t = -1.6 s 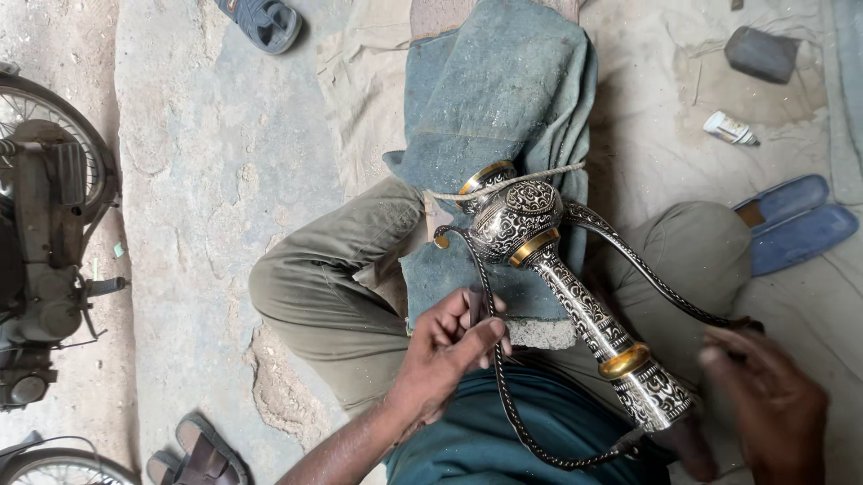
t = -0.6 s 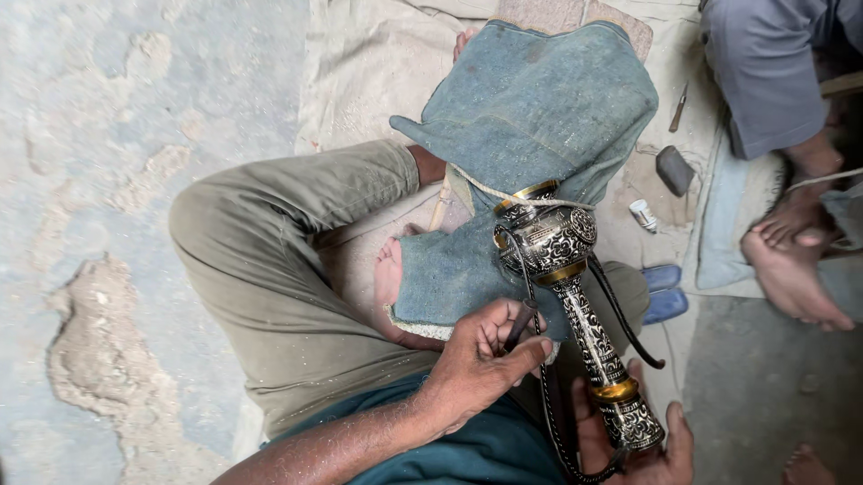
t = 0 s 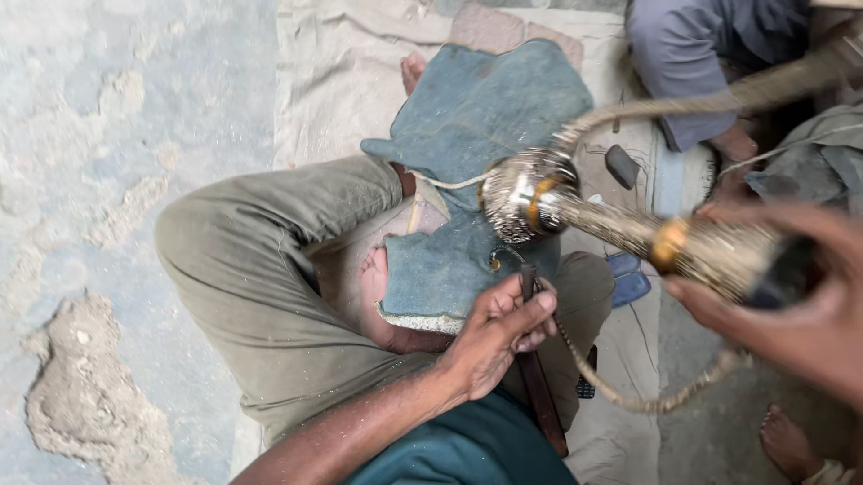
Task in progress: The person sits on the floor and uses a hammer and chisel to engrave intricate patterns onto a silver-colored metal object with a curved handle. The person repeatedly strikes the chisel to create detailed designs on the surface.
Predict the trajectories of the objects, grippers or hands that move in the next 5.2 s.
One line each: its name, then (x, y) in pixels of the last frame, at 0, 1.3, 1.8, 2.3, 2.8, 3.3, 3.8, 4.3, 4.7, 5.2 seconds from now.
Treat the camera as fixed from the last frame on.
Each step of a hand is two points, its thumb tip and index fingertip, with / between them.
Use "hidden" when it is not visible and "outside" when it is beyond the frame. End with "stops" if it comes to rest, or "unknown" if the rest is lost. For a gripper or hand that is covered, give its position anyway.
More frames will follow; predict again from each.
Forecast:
engraved silver ewer with curved handle: (600, 222) (558, 299) (558, 287) (554, 297) stops
small metal chisel: (527, 287) (506, 195) (503, 103) (519, 92) (640, 163) (643, 207) (643, 215) (642, 212) (645, 213) (633, 217)
wooden stick mallet: (542, 401) (542, 401) (542, 401) (542, 401) (517, 349) (601, 354) (551, 319) (584, 320) (600, 330) (555, 308)
left hand: (548, 299)/(550, 300) (505, 203)/(509, 195) (546, 80)/(522, 78) (529, 93)/(532, 74) (638, 193)/(633, 172) (639, 215)/(659, 198) (636, 223)/(655, 203) (629, 217)/(656, 197) (633, 219)/(656, 199) (623, 224)/(629, 209)
right hand: (673, 286)/(678, 214) (610, 407)/(617, 354) (620, 414)/(611, 342) (687, 379)/(704, 327) (591, 331)/(594, 272) (634, 323)/(652, 323) (638, 330)/(646, 306) (634, 325)/(646, 300) (650, 309)/(660, 296) (634, 323)/(642, 298)

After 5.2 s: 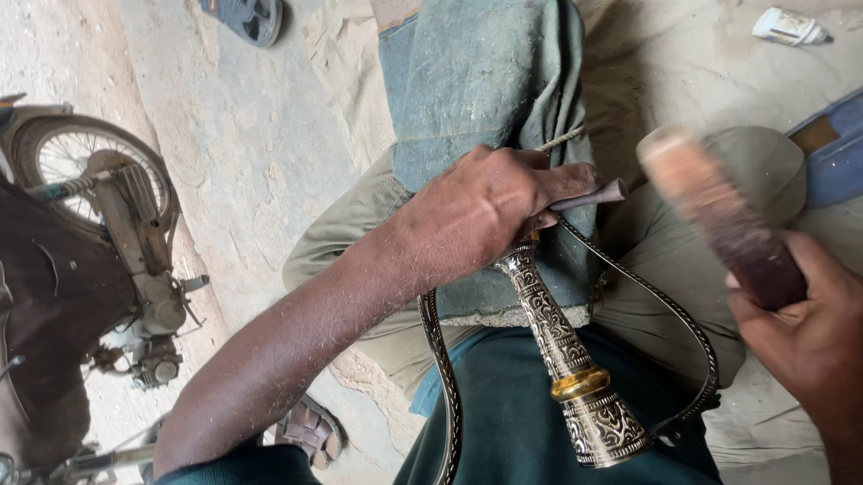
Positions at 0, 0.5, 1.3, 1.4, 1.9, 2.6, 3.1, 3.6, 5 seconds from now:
small metal chisel: (580, 199) (578, 197) (566, 201) (565, 202) (566, 189) (569, 165) (570, 180) (569, 178) (555, 199)
wooden stick mallet: (724, 222) (756, 210) (823, 276) (762, 209) (848, 252) (824, 293) (859, 208) (819, 181) (770, 214)
left hand: (559, 219)/(571, 188) (551, 206)/(593, 160) (554, 221)/(587, 172) (547, 226)/(583, 175) (541, 208)/(580, 159) (559, 203)/(576, 145) (553, 209)/(582, 147) (554, 207)/(579, 142) (547, 218)/(578, 164)
right hand: (728, 296)/(736, 257) (731, 295)/(738, 255) (743, 273)/(777, 244) (738, 291)/(758, 248) (753, 296)/(785, 282) (756, 287)/(820, 253) (757, 257)/(781, 228) (780, 254)/(798, 234) (775, 272)/(798, 241)

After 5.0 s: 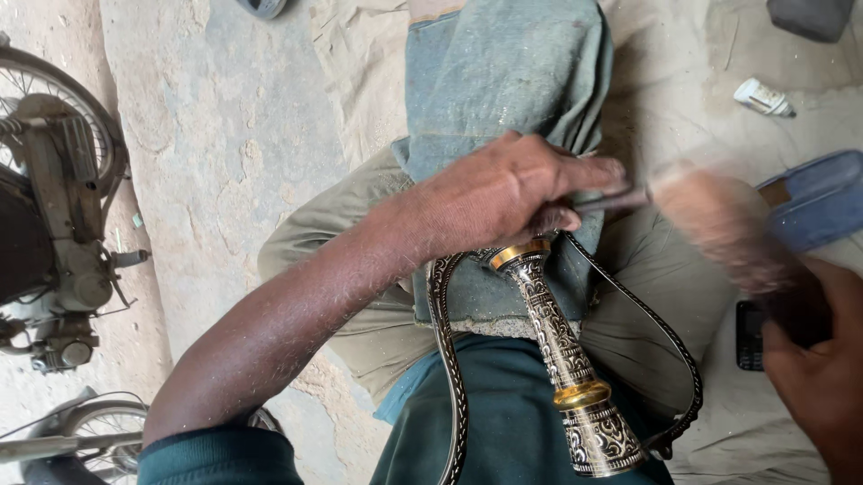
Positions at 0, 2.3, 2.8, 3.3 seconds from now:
small metal chisel: (600, 203) (478, 139) (465, 139) (459, 142)
left hand: (589, 222)/(628, 173) (480, 174)/(507, 118) (474, 173)/(502, 110) (469, 175)/(499, 109)

